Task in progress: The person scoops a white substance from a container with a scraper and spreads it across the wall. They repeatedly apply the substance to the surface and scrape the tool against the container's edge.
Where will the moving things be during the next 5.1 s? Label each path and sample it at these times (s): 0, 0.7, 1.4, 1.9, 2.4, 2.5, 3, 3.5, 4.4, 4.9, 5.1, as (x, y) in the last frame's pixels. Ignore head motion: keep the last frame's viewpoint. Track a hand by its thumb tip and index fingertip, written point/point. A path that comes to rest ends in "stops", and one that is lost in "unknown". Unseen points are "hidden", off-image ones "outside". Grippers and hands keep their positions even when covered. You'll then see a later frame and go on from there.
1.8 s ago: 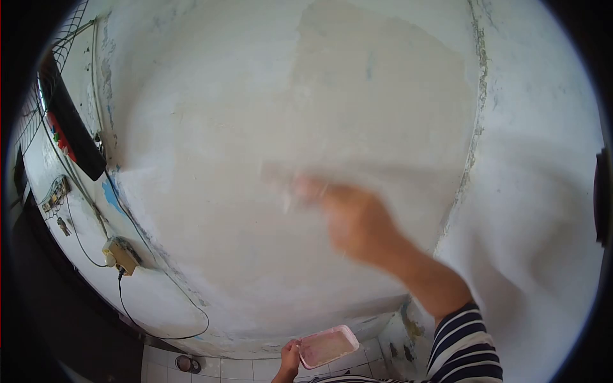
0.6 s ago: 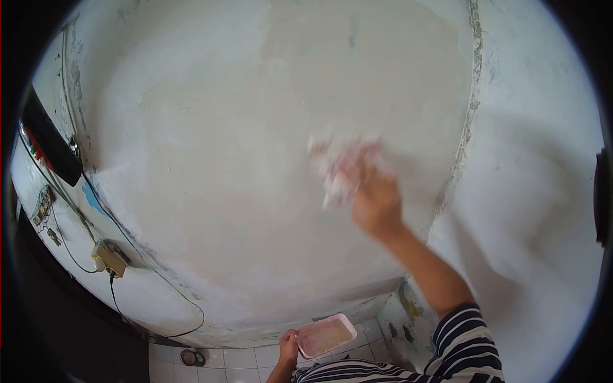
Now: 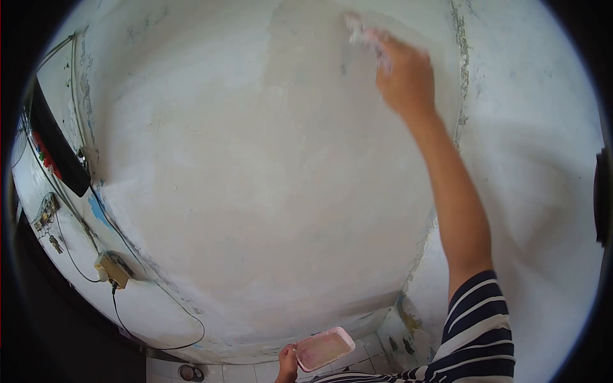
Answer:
putty-covered red scraper: (372, 38) (320, 166) (316, 205) (309, 153) (305, 174) (308, 144) (317, 166) (261, 271) (274, 202) (260, 253) (242, 282)
pink plastic tray: (324, 349) (321, 352) (317, 359) (294, 362) (285, 369) (285, 369) (285, 369) (284, 368) (281, 370) stops
left hand: (293, 345)/(298, 349) (292, 349)/(297, 354) (287, 355)/(293, 360) (265, 355)/(270, 360) (257, 361)/(263, 364) (256, 360)/(261, 364) (257, 360)/(262, 366) (253, 361)/(260, 361) (253, 361)/(258, 367) stops
right hand: (387, 60)/(369, 32) (324, 190)/(313, 162) (320, 225)/(312, 202) (324, 185)/(313, 155) (324, 205)/(308, 172) (322, 177)/(309, 142) (329, 198)/(315, 157) (291, 289)/(268, 271) (300, 232)/(276, 200) (270, 275)/(254, 257) (268, 302)/(247, 282)

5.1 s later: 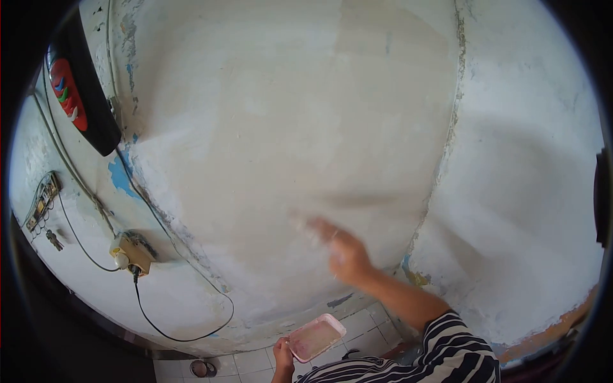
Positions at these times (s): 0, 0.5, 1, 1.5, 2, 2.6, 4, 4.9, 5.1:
putty-covered red scraper: (308, 228) (312, 186) (363, 66) (310, 221) (339, 120) (370, 100) (390, 89) (383, 82) (345, 179)
pink plastic tray: (316, 337) (318, 341) (314, 344) (309, 343) (313, 346) (319, 345) (334, 327) (347, 325) (347, 325)
left hand: (285, 335)/(291, 339) (289, 339)/(295, 344) (285, 342)/(290, 347) (279, 345)/(286, 344) (282, 344)/(288, 349) (289, 342)/(294, 347) (304, 330)/(311, 332) (318, 329)/(324, 331) (319, 328)/(325, 331)
right hand: (334, 244)/(318, 225) (318, 207)/(308, 187) (370, 98)/(365, 67) (331, 234)/(313, 227) (347, 145)/(336, 125) (381, 122)/(374, 98) (396, 119)/(394, 94) (387, 101)/(381, 80) (348, 198)/(338, 184)

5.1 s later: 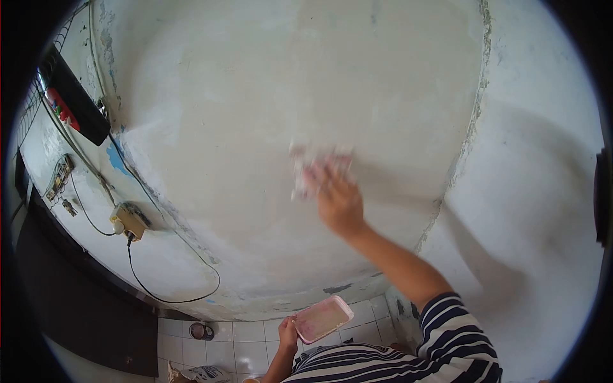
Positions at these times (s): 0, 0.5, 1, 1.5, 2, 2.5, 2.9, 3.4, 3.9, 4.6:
putty-covered red scraper: (319, 169) (364, 100) (333, 199) (336, 238) (333, 145) (355, 98) (303, 239) (302, 158) (351, 277) (272, 341)
pink plastic tray: (323, 319) (324, 316) (328, 316) (332, 321) (333, 318) (326, 314) (322, 313) (323, 314) (311, 314) (273, 333)
left hand: (294, 315)/(299, 319) (294, 312)/(299, 315) (298, 312)/(304, 316) (304, 315)/(309, 320) (303, 314)/(308, 319) (296, 313)/(303, 315) (294, 310)/(300, 313) (295, 312)/(301, 315) (283, 310)/(289, 311) (257, 320)/(258, 304)
right hand: (322, 191)/(308, 174) (375, 134)/(362, 106) (352, 216)/(336, 202) (342, 249)/(331, 238) (337, 167)/(325, 147) (371, 126)/(358, 94) (316, 245)/(299, 240) (313, 181)/(293, 166) (357, 287)/(355, 276) (279, 343)/(277, 337)

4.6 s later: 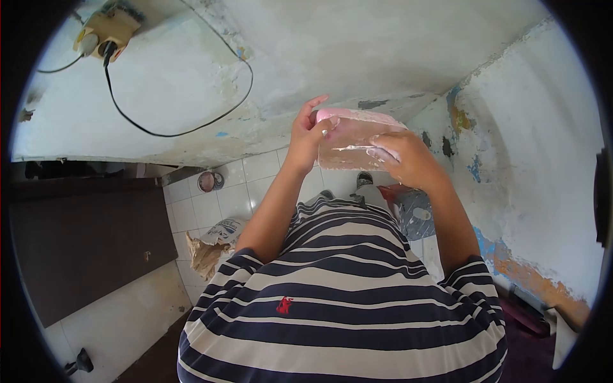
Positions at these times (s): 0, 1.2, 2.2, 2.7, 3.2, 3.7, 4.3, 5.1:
putty-covered red scraper: (364, 149) (337, 158) (349, 153) (356, 159) (439, 83) (478, 25) hidden hidden
pink plastic tray: (356, 139) (341, 142) (343, 151) (355, 155) (386, 127) (399, 116) (363, 122) (341, 132)
left hand: (334, 120)/(327, 98) (317, 120)/(311, 100) (318, 123)/(316, 115) (332, 126)/(326, 117) (352, 107)/(360, 110) (367, 100)/(375, 103) (331, 106)/(339, 107) (312, 113)/(321, 116)
right hand: (376, 152)/(372, 141) (362, 166)/(351, 154) (357, 154)/(354, 142) (362, 157)/(356, 147) (456, 95)/(447, 77) (497, 44)/(487, 25) unknown

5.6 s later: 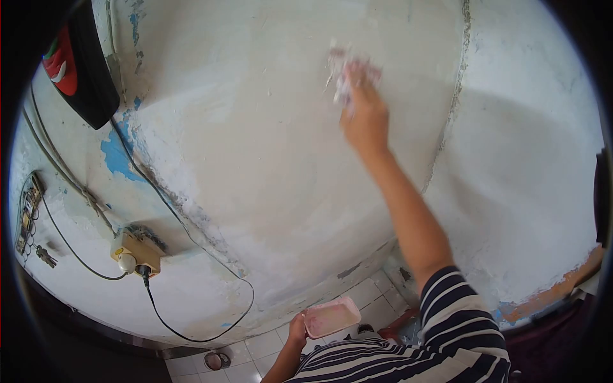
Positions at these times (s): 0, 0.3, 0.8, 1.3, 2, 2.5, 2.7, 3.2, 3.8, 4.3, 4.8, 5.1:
putty-covered red scraper: (350, 73) (337, 152) (337, 170) (366, 138) (386, 97) (379, 91) (367, 101) (373, 166) (335, 294) (356, 293) (392, 201) (418, 66)
pink plastic tray: (331, 317) (329, 313) (332, 316) (329, 318) (331, 318) (331, 319) (332, 319) (329, 316) (315, 291) (303, 292) (316, 298) (321, 302)
left hand: (304, 312)/(310, 311) (302, 307)/(309, 306) (305, 311)/(311, 310) (301, 312)/(307, 311) (305, 312)/(310, 313) (304, 314)/(309, 315) (305, 313)/(310, 314) (300, 312)/(306, 312) (288, 295)/(291, 297) (274, 301)/(280, 303) (287, 307)/(293, 307) (290, 308)/(294, 311)
right hand: (352, 98)/(349, 67) (353, 176)/(343, 145) (349, 185)/(342, 160) (373, 155)/(363, 130) (394, 115)/(386, 96) (387, 110)/(379, 91) (382, 116)/(374, 97) (400, 169)/(392, 159) (350, 305)/(338, 297) (369, 299)/(360, 292) (411, 213)/(408, 197) (411, 90)/(420, 60)

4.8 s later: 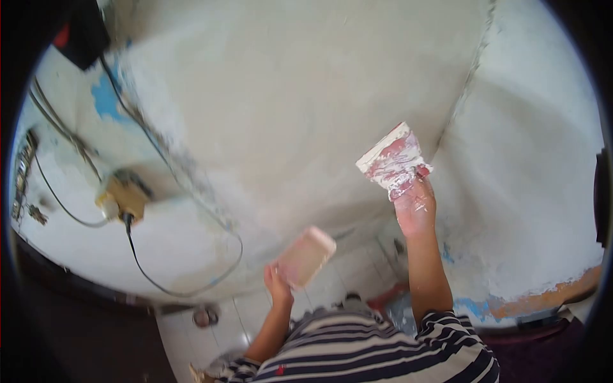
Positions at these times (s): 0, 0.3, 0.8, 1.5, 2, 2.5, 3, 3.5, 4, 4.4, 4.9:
putty-covered red scraper: (394, 161) (433, 19) (345, 103) (417, 15) (384, 49) (380, 58) (367, 73) (351, 104) (347, 82) outside outside
pink plastic tray: (305, 258) (309, 263) (303, 267) (310, 270) (310, 270) (315, 271) (318, 272) (316, 270) (315, 271) (311, 272) (316, 268)
left hand: (274, 264)/(279, 265) (276, 266)/(280, 270) (272, 270)/(277, 274) (281, 270)/(285, 274) (279, 271)/(284, 272) (285, 271)/(289, 273) (288, 269)/(292, 273) (287, 266)/(291, 271) (285, 268)/(289, 272) (282, 269)/(286, 272) (287, 266)/(290, 270)
right hand: (413, 177)/(411, 159) (424, 42)/(436, 13) (352, 133)/(347, 104) (418, 39)/(413, 9) (392, 70)/(383, 41) (395, 78)/(384, 56) (393, 96)/(373, 71) (373, 120)/(354, 101) (366, 111)/(347, 87) (405, 11)/outside outside

